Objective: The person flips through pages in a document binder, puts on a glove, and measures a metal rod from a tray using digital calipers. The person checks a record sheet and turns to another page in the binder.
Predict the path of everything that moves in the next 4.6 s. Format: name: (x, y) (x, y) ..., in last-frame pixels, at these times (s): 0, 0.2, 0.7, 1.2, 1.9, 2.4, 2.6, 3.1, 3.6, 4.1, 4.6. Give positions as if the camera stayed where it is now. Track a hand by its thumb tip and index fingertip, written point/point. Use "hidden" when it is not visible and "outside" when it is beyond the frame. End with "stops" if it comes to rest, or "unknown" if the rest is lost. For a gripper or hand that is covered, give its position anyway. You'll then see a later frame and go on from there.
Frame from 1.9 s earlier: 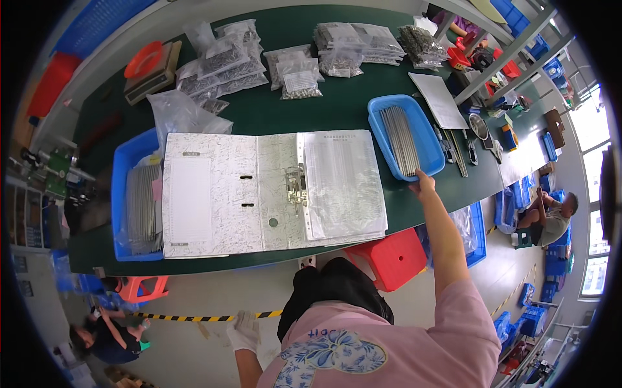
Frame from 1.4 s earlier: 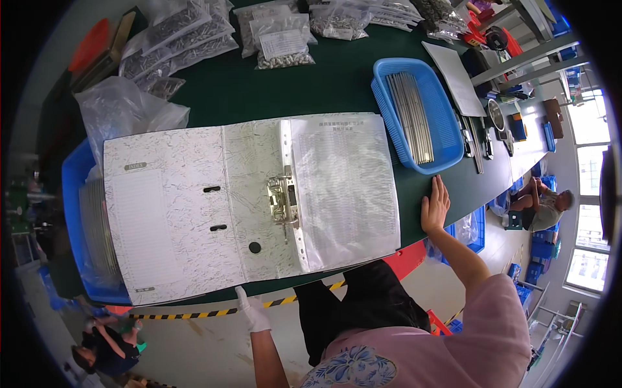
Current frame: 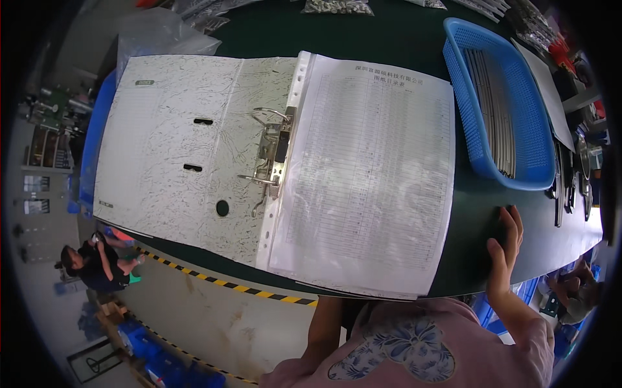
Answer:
blue plastic basket of metal rods: (500, 107) (498, 108) (494, 94) (504, 84) (503, 82) (502, 91) (501, 89) (492, 74) (494, 79) stops
white ring binder with sleeved pages: (277, 160) (277, 160) (275, 158) (276, 156) (273, 153) (263, 158) (262, 158) (262, 156) (269, 158) stops
left hand: (314, 248)/(318, 244) (264, 279)/(253, 269) (274, 261)/(255, 242) (274, 251)/(257, 235) (281, 243)/(253, 232) (283, 247)/(251, 233) (277, 247)/(249, 234) (273, 247)/(248, 232) (274, 251)/(249, 234) (275, 256)/(249, 238) (274, 258)/(248, 240)
right hand: (493, 241)/(507, 209) (534, 177)/(517, 169) (540, 151)/(535, 155) (549, 127)/(551, 135) (511, 115)/(514, 107) (509, 148)/(519, 132) (510, 150)/(520, 134) (516, 124)/(519, 112) (445, 142)/(444, 113) (428, 151)/(421, 108) (425, 148)/(425, 114)

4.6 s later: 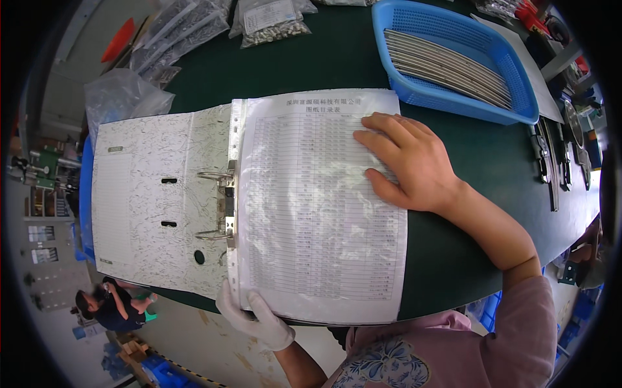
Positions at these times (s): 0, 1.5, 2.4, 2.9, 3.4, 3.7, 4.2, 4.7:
right hand: (376, 172)/(368, 136) (376, 167)/(366, 136) (378, 167)/(364, 133) (375, 164)/(366, 133) (378, 163)/(362, 131) (378, 161)/(367, 124) (398, 283)/(391, 256) (378, 302)/(358, 272)

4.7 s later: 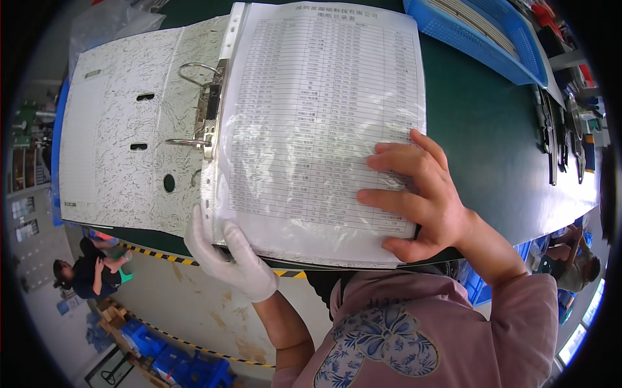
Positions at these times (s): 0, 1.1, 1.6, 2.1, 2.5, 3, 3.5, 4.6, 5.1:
white ring binder with sleeved pages: (213, 113) (211, 116) (213, 125) (217, 117) (218, 107) (214, 107) (232, 104) (215, 123) (209, 127)
left hand: (226, 226)/(198, 207) (225, 222)/(198, 208) (387, 225)/(350, 180) (241, 109)/(208, 94) (222, 105)/(200, 92) (179, 77)/(151, 73) (307, 115)/(294, 103) (225, 150)/(221, 161) (223, 151)/(205, 148)
right hand: (389, 240)/(369, 197) (384, 235)/(367, 209) (402, 169)/(419, 123) (396, 144)/(408, 95) (391, 147)/(404, 98) (392, 146)/(400, 100) (369, 191)/(344, 155) (353, 194)/(339, 135) (351, 225)/(330, 146)

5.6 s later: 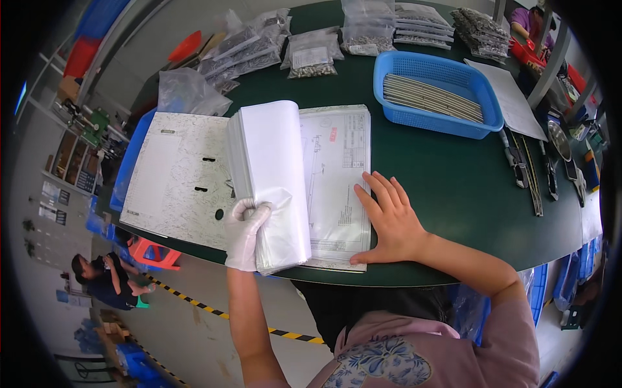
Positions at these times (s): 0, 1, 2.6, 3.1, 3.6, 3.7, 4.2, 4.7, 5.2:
white ring binder with sleeved pages: (248, 184) (248, 185) (247, 189) (233, 183) (246, 182) (245, 179) (242, 185) stops
white glove: hidden hidden hidden hidden hidden hidden hidden (369, 281) (431, 186)
left hand: (268, 206)/(263, 206) (263, 190)/(250, 195) (179, 186)/(175, 178) (230, 201)/(229, 171) (230, 194)/(219, 158) (232, 192)/(228, 157) (276, 222)/(270, 211) (377, 266)/(379, 240) (317, 316)/(326, 313)
right hand: (354, 251)/(358, 189) (298, 190)/(295, 175) (237, 223)/(245, 166) (240, 208)/(247, 161) (293, 236)/(274, 216) (312, 241)/(291, 223) (333, 255)/(318, 212) (370, 239)/(381, 236) (484, 184)/(487, 180)

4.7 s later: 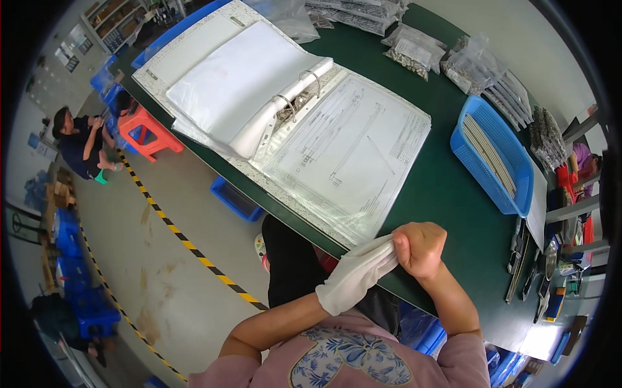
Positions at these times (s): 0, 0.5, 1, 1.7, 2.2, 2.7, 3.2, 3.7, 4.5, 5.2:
white glove: (358, 272) (455, 222) stops
left hand: (385, 262)/(396, 239) (290, 280)/(299, 281) (289, 308)/(290, 300) (298, 307)/(297, 303) (255, 332)/(250, 329) (353, 309)/(359, 299) (330, 318)/(334, 310) (351, 312)/(365, 311) (362, 327)/(369, 315) (363, 307)/(367, 299)
right hand: (390, 234)/(398, 237) (492, 248)/(493, 247) (397, 350)/(398, 355) (386, 364)/(390, 366) (390, 356)/(391, 353) (365, 369)/(365, 367) (377, 360)/(378, 354) (379, 346)/(375, 341) (365, 347)/(370, 335) (379, 306)/(376, 305)

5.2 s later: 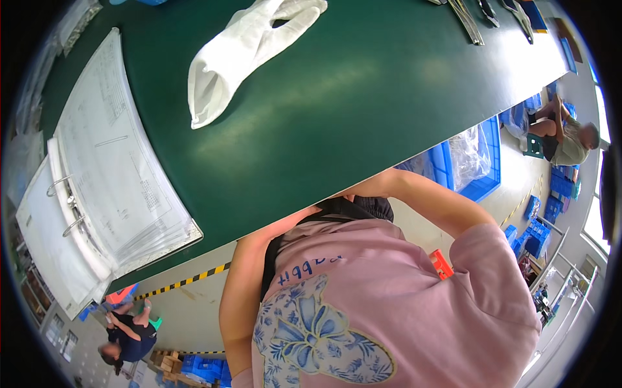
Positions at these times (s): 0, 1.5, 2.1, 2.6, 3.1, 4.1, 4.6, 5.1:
left hand: (315, 203)/(311, 190) (331, 214)/(330, 192) (336, 215)/(327, 197) (341, 220)/(337, 200) (355, 216)/(351, 192) (325, 206)/(337, 184) (348, 215)/(354, 194) (357, 221)/(353, 198)
right hand: (322, 194)/(323, 189) (351, 217)/(342, 204) (349, 218)/(353, 215) (348, 213)/(359, 207) (356, 192)/(358, 198) (373, 210)/(371, 208) (369, 201)/(367, 200) (366, 201)/(374, 201)

